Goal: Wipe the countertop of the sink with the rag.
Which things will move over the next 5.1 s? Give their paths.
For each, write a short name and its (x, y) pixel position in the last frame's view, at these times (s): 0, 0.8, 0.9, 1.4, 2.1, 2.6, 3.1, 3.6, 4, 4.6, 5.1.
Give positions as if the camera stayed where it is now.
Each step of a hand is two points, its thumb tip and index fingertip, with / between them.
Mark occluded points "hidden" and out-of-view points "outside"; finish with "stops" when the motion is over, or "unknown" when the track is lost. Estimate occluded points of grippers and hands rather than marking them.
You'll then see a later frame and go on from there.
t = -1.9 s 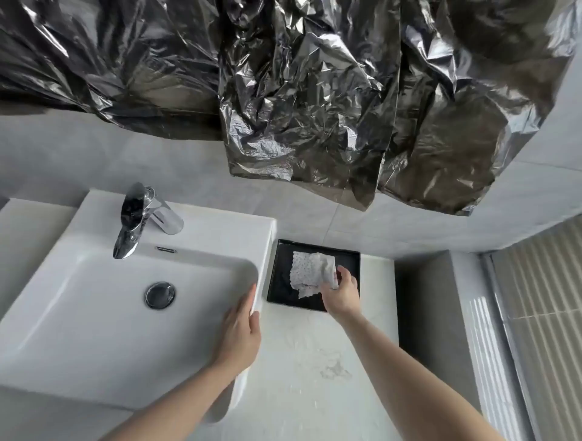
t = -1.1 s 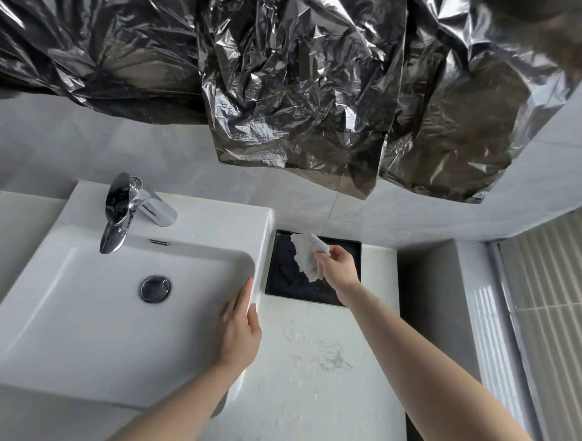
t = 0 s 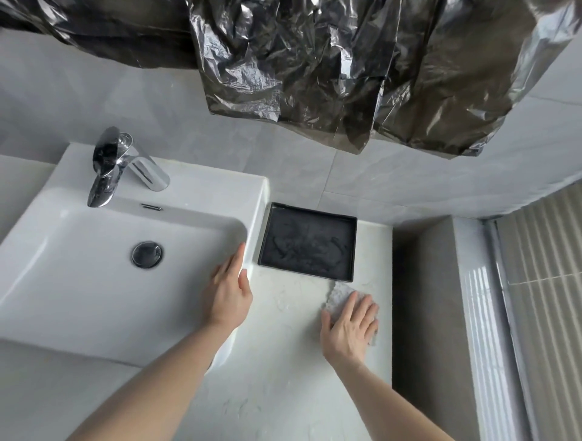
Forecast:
small light gray rag: (346, 301) (289, 304) (319, 313) (287, 308) (337, 323) (307, 342) (295, 342) (349, 332) (265, 329) (380, 357) (260, 356)
left hand: (241, 274)/(239, 248) (242, 273)/(241, 244) (241, 272)/(240, 244) (235, 385)/(258, 370) (201, 430)/(181, 378) (196, 437)/(181, 377) (184, 425)/(179, 379) stops
right hand: (328, 310)/(358, 297) (283, 315)/(281, 292) (309, 325)/(309, 301) (297, 317)/(291, 298) (337, 336)/(338, 315) (292, 355)/(303, 329) (269, 349)/(291, 318) (349, 345)/(354, 324) (255, 335)/(258, 313) (385, 370)/(383, 350) (244, 372)/(240, 351)

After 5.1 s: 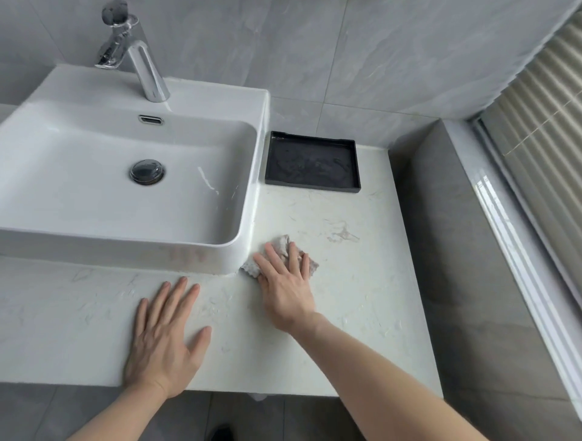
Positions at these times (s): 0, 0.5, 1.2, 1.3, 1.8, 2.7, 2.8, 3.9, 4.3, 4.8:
small light gray rag: (280, 257) (395, 260) (373, 290) (403, 291) (298, 324) (318, 354) (350, 356) (406, 324) (315, 302) (388, 310)
right hand: (266, 273)/(258, 256) (402, 268)/(386, 257) (376, 308)/(370, 281) (412, 303)/(406, 281) (296, 342)/(285, 313) (311, 373)/(305, 338) (345, 374)/(342, 339) (415, 340)/(416, 312) (323, 315)/(314, 289) (387, 324)/(384, 299)

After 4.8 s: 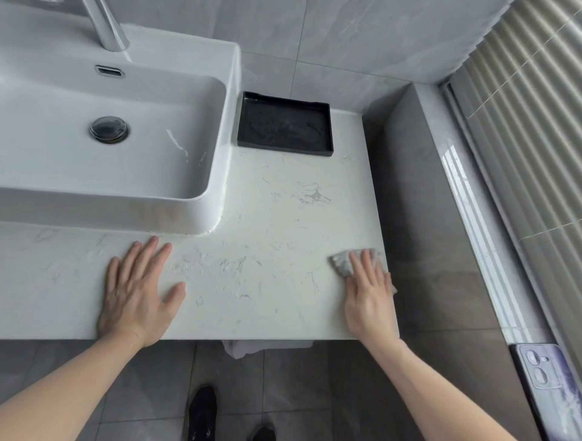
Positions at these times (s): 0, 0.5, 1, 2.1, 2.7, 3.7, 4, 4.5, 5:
small light gray rag: (355, 265) (260, 248) (266, 336) (273, 308) (257, 285) (270, 288) (255, 293) (258, 248) (177, 315)
left hand: (177, 285)/(165, 247) (178, 285)/(165, 247) (177, 284)/(165, 245) (177, 285)/(165, 246) (178, 284)/(165, 246) (174, 283)/(164, 246) (174, 284)/(163, 246) (168, 283)/(167, 249) (38, 274)/(37, 245)
right hand: (353, 277)/(352, 255) (262, 258)/(254, 238) (278, 348)/(258, 323) (287, 322)/(273, 294) (251, 314)/(248, 271) (260, 305)/(262, 274) (241, 300)/(254, 267) (243, 250)/(264, 227) (177, 312)/(172, 287)

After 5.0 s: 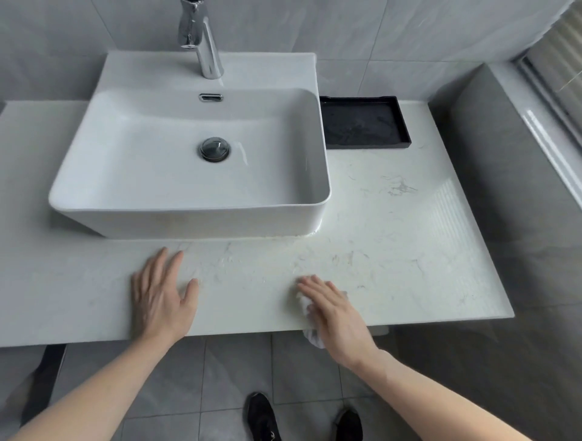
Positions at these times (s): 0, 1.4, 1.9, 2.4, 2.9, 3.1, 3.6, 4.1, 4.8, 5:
small light gray rag: (311, 307) (335, 239) (252, 306) (309, 264) (305, 260) (362, 214) (285, 293) (320, 252) (222, 270) (221, 265)
left hand: (191, 281)/(178, 257) (174, 284)/(163, 255) stops
right hand: (311, 305)/(299, 283) (339, 246)/(333, 229) (260, 308)/(244, 285) (315, 270)/(312, 247) (310, 269)/(304, 246) (366, 219)/(360, 213) (291, 297)/(290, 268) (321, 260)/(327, 240) (226, 267)/(226, 254) (225, 263)/(221, 246)

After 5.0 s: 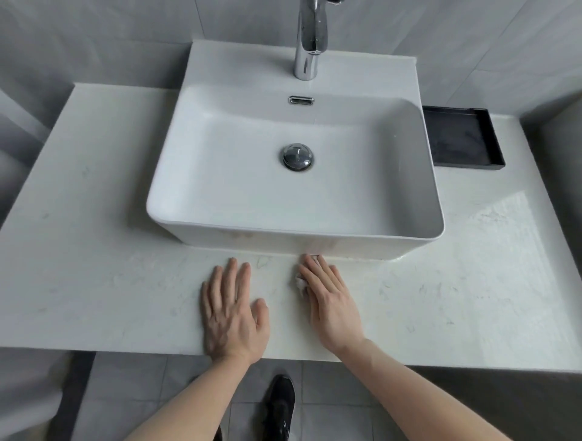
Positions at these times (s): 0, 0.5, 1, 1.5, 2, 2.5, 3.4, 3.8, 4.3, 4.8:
small light gray rag: (303, 285) (285, 324) (248, 287) (179, 308) (234, 283) (113, 314) (88, 330) (304, 291) (73, 342) (139, 217)
left hand: (256, 301)/(242, 267) (239, 310)/(242, 273) (44, 288)/(41, 260) outside outside stops
right hand: (308, 284)/(303, 263) (294, 330)/(281, 307) (253, 296)/(254, 273) (183, 319)/(180, 293) (232, 297)/(240, 271) (130, 329)/(117, 298) (106, 336)/(87, 312) (303, 298)/(307, 275) (94, 361)/(71, 326) (146, 228)/(137, 210)

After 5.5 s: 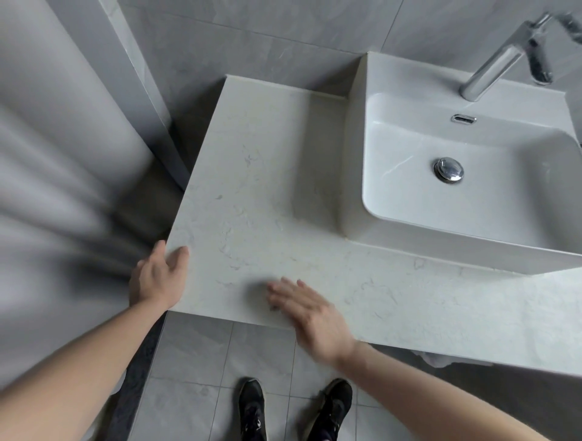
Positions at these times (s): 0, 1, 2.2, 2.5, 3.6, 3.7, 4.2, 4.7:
small light gray rag: (275, 298) (262, 296) (408, 278) (353, 281) (293, 274) (255, 280) (372, 264) (268, 287)
right hand: (297, 311)/(269, 294) (289, 313)/(259, 292) (411, 288)/(409, 268) (359, 295)/(356, 266) (298, 305)/(292, 267) (267, 322)/(254, 277) (376, 280)/(373, 257) (281, 328)/(267, 282)

